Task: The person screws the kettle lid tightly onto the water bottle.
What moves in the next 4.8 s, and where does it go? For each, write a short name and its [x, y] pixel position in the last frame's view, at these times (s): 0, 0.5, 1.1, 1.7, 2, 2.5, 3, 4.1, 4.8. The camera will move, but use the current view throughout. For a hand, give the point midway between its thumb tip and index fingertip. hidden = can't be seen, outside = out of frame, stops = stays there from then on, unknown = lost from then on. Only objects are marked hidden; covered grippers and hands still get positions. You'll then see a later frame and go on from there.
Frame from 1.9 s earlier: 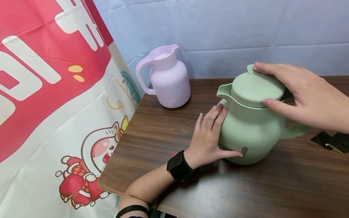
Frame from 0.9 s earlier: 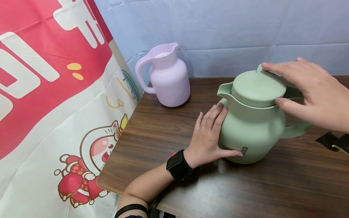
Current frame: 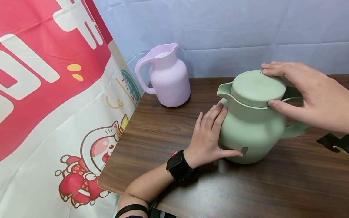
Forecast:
right hand: [268, 88] [273, 85] [268, 88] [267, 91] [268, 93] [269, 92] [278, 93] [283, 85] [277, 92]

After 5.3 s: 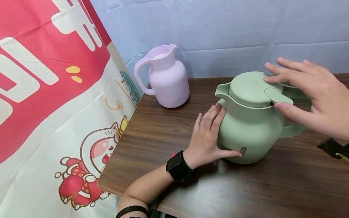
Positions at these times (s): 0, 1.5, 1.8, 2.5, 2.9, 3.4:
right hand: [274, 94] [268, 97] unknown

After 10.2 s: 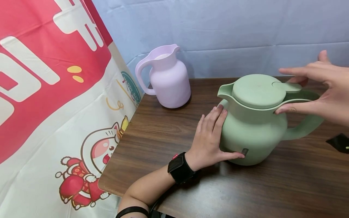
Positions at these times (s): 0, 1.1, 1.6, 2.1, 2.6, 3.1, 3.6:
green kettle lid: [259, 90] [260, 91] [260, 91] [253, 74] [245, 52] [241, 39] hidden
green kettle: [254, 128] [254, 128] [251, 129] [248, 112] [241, 88] [237, 74] hidden
right hand: [291, 95] [284, 136] [264, 149] [261, 130] [254, 102] [249, 85] unknown

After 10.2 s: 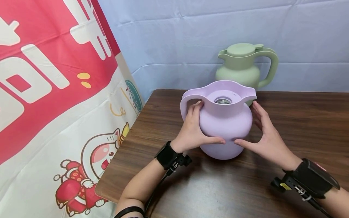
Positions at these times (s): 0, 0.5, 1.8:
lilac kettle: [225, 122] [235, 128] [252, 140]
left hand: [219, 120] [229, 127] [243, 143]
right hand: [249, 123] [256, 131] [272, 146]

